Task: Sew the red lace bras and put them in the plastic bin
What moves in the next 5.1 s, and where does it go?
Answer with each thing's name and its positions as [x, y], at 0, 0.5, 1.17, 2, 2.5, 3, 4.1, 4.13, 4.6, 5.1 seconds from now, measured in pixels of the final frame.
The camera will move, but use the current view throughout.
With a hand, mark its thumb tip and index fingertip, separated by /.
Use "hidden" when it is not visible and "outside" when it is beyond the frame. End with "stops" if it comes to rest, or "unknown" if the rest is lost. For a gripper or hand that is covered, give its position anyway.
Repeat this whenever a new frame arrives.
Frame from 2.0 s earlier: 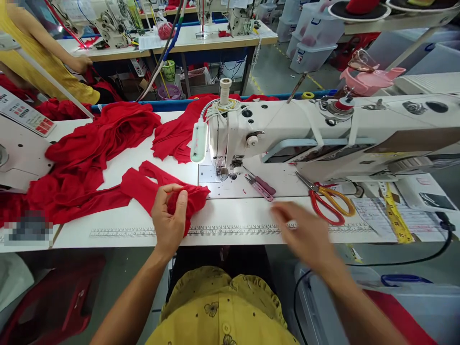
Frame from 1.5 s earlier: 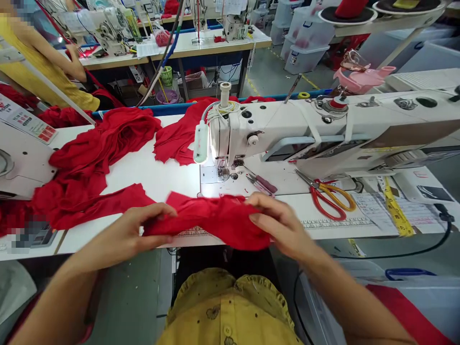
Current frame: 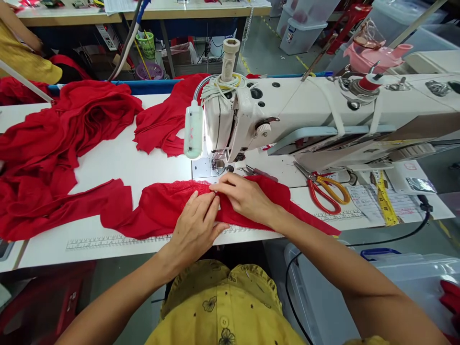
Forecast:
left hand: [228, 224]/[221, 199] [225, 219]/[218, 199] [225, 222]/[224, 198] [210, 204]/[218, 198] [216, 210]/[212, 188] [215, 210]/[212, 185] [202, 215]/[215, 208] [202, 215]/[215, 208] [204, 211]/[216, 202] [215, 210]/[213, 185]
right hand: [227, 188]/[213, 190] [229, 185]/[220, 187] [222, 181]/[220, 186] [222, 196]/[219, 192] [218, 215]/[220, 189] [218, 217]/[220, 189] [229, 208]/[223, 199] [229, 208]/[224, 199] [233, 205]/[223, 194] [222, 215]/[217, 190]

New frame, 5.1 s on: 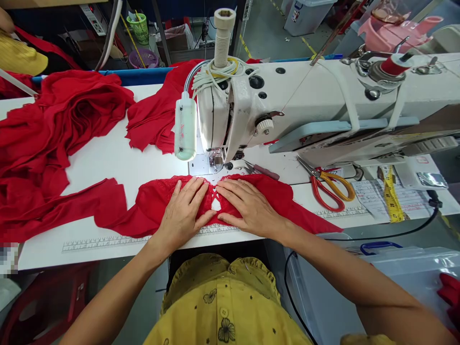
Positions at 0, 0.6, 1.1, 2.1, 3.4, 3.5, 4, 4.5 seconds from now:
red lace bra: [216, 200] [217, 201] [216, 203] [213, 206] [173, 233] [174, 233] [170, 235] [127, 186]
left hand: [213, 210]/[211, 184] [208, 202]/[206, 179] [215, 203]/[208, 185] [202, 199]/[190, 203] [173, 216]/[177, 207] [173, 213]/[179, 210] [169, 215]/[172, 212] [177, 201]/[189, 204]
right hand: [220, 215]/[215, 189] [231, 196]/[222, 180] [239, 183]/[237, 183] [246, 190]/[245, 184] [191, 209]/[193, 214] [192, 210]/[191, 216] [180, 210]/[180, 216] [193, 184]/[191, 190]

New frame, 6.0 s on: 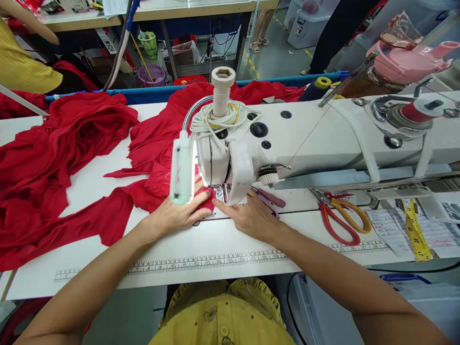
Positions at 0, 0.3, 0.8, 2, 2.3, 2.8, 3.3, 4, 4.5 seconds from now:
red lace bra: [164, 188] [163, 187] [158, 185] [155, 183] [153, 183] [147, 230] [208, 283] [213, 237] [212, 235]
left hand: [209, 209]/[208, 197] [209, 208]/[207, 199] [212, 214]/[213, 204] [203, 197]/[212, 193] [198, 194]/[205, 189] [161, 213]/[157, 212] [152, 266]/[152, 248] [208, 251]/[214, 235] [207, 242]/[204, 218]
right hand: [236, 205]/[214, 200] [238, 204]/[211, 198] [238, 206]/[224, 207] [237, 205]/[225, 206] [237, 202]/[221, 198] [194, 256]/[194, 251] [262, 273]/[261, 261] [228, 241]/[217, 233] [217, 252]/[212, 226]

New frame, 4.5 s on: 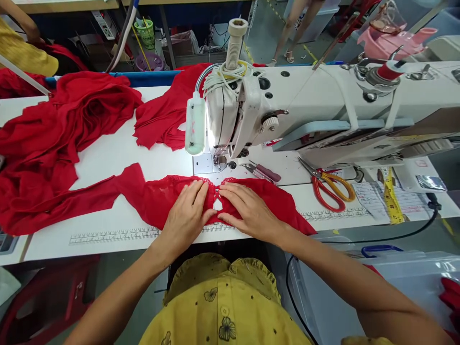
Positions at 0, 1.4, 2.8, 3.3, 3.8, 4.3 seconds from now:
left hand: [212, 207]/[210, 185] [199, 217]/[215, 207] [216, 209]/[214, 181] [217, 209]/[213, 182] [215, 208]/[218, 192] [192, 196]/[197, 181]
right hand: [221, 214]/[217, 192] [221, 212]/[213, 194] [226, 212]/[221, 187] [226, 212]/[222, 187] [227, 212]/[222, 188] [247, 194]/[236, 183]

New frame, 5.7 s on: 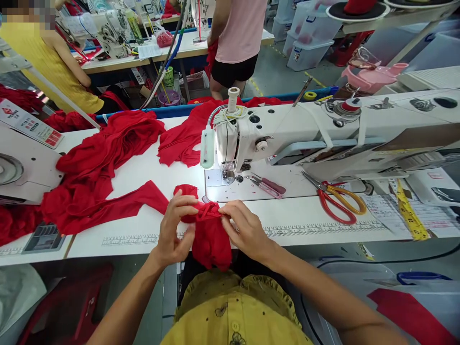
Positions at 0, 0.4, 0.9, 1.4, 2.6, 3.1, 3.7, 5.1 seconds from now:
red lace bra: [208, 228] [212, 227] [211, 228] [186, 212] [199, 207] [200, 206] [201, 205] [198, 200]
left hand: [194, 222]/[201, 213] [205, 212]/[214, 207] [207, 215]/[208, 215] [197, 174]/[197, 181] [214, 190]/[221, 190] [215, 185]/[222, 184] [218, 189]/[225, 186] [213, 183]/[223, 180]
right hand: [227, 217]/[218, 216] [228, 214]/[221, 215] [219, 215]/[215, 219] [201, 191]/[205, 195] [227, 193]/[224, 185] [229, 190]/[226, 181] [232, 194]/[227, 189] [237, 189]/[228, 185]

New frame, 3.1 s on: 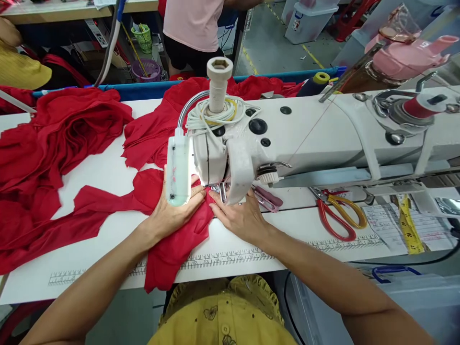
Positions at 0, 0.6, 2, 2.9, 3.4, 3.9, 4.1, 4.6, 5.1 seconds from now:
red lace bra: [178, 228] [178, 229] [174, 221] [165, 223] [196, 234] [216, 235] [213, 233] stops
left hand: [196, 199]/[206, 196] [200, 206]/[209, 200] [194, 197]/[206, 191] [164, 217]/[151, 207] [185, 227]/[189, 212] [206, 237]/[215, 219] [207, 240]/[202, 213] [209, 245]/[204, 212] [208, 246]/[204, 212]
right hand: [214, 205]/[210, 192] [217, 211]/[212, 202] [223, 203]/[213, 197] [220, 210]/[213, 208] [224, 259]/[218, 245] [232, 242]/[223, 224] [221, 246]/[219, 219] [215, 249]/[212, 214] [216, 249]/[212, 214]

